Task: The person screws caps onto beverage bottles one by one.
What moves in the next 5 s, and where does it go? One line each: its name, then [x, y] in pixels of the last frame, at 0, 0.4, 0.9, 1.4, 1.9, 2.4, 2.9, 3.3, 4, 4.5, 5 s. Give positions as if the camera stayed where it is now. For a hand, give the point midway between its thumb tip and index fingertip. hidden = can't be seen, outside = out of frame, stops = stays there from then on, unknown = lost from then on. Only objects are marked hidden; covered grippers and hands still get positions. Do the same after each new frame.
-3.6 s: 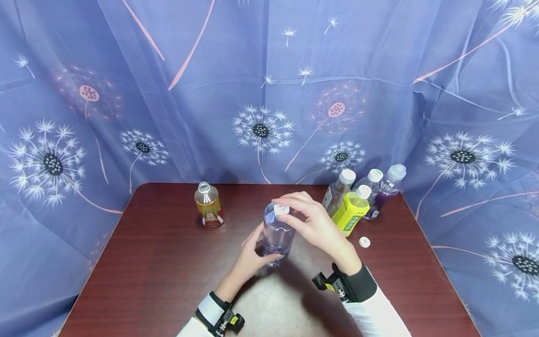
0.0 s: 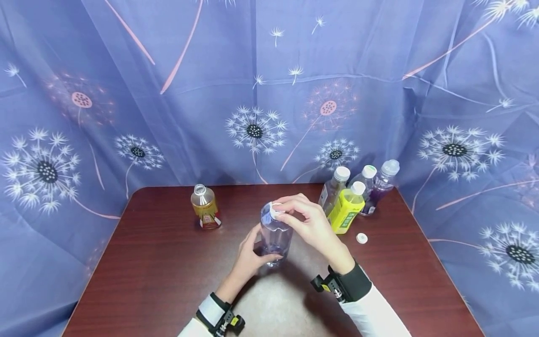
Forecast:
tall clear purple bottle: [275, 237] [275, 237] [275, 238] [275, 237] [275, 237] [275, 237] [279, 232] [283, 225] [293, 220] [313, 206] [320, 201]
white bottle cap: [275, 211] [277, 213] [277, 208] [276, 209] [277, 209] [277, 210] [280, 204] [286, 198] [297, 194] [321, 179] [330, 174]
left hand: [278, 238] [277, 238] [277, 239] [277, 238] [278, 238] [275, 243] [279, 239] [282, 233] [276, 233] [265, 231] [257, 228]
right hand: [279, 214] [278, 214] [278, 216] [280, 216] [279, 217] [280, 216] [310, 215] [314, 226] [301, 216] [322, 203] [332, 198]

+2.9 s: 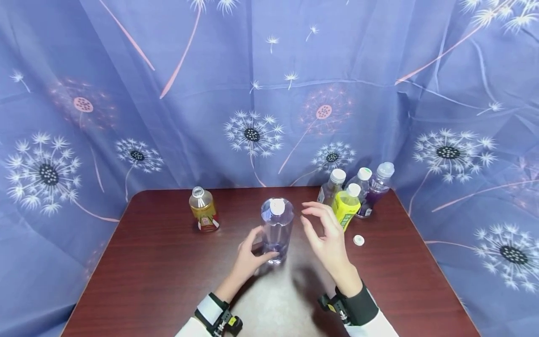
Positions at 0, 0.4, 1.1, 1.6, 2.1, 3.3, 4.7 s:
tall clear purple bottle: [276, 233] [281, 226] [290, 221] [310, 207] [316, 202] stops
white bottle cap: [277, 206] [283, 200] [293, 195] [317, 181] [326, 176] stops
left hand: [276, 240] [279, 234] [274, 234] [262, 233] [255, 230] [254, 240] [194, 202]
right hand: [305, 216] [310, 228] [297, 218] [318, 204] [328, 200] [302, 242] [298, 254]

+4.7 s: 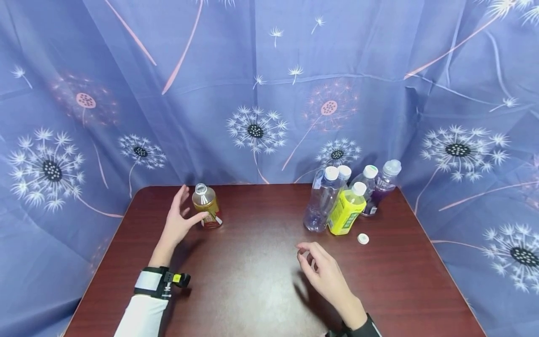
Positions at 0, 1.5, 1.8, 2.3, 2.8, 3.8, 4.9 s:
small bottle with yellow and red label: [207, 207] [250, 240] [259, 245] [272, 253] stops
white bottle cap with small print: [363, 239] [363, 239] [363, 239] [363, 239] [363, 239] [363, 239] [325, 225]
left hand: [197, 199] [251, 234] [261, 239] [275, 247] stops
right hand: [301, 253] [315, 254] [318, 255] [323, 256] [352, 240] [363, 239] [326, 226]

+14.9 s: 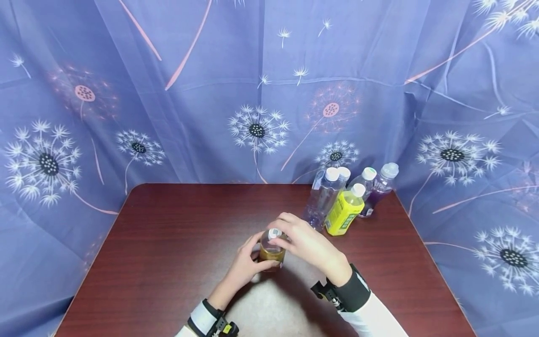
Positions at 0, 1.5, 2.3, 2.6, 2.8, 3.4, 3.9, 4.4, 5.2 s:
small bottle with yellow and red label: [272, 251] [272, 251] [273, 250] [273, 249] [274, 246] [276, 234] [289, 238] [334, 244] [368, 226]
white bottle cap with small print: [275, 233] [273, 231] [277, 232] [277, 231] [277, 228] [278, 217] [295, 223] [345, 229] [382, 210]
left hand: [277, 247] [277, 246] [279, 246] [278, 246] [279, 243] [279, 230] [284, 239] [268, 240] [262, 242]
right hand: [271, 237] [273, 235] [277, 235] [276, 235] [279, 229] [292, 227] [295, 231] [344, 233] [384, 218]

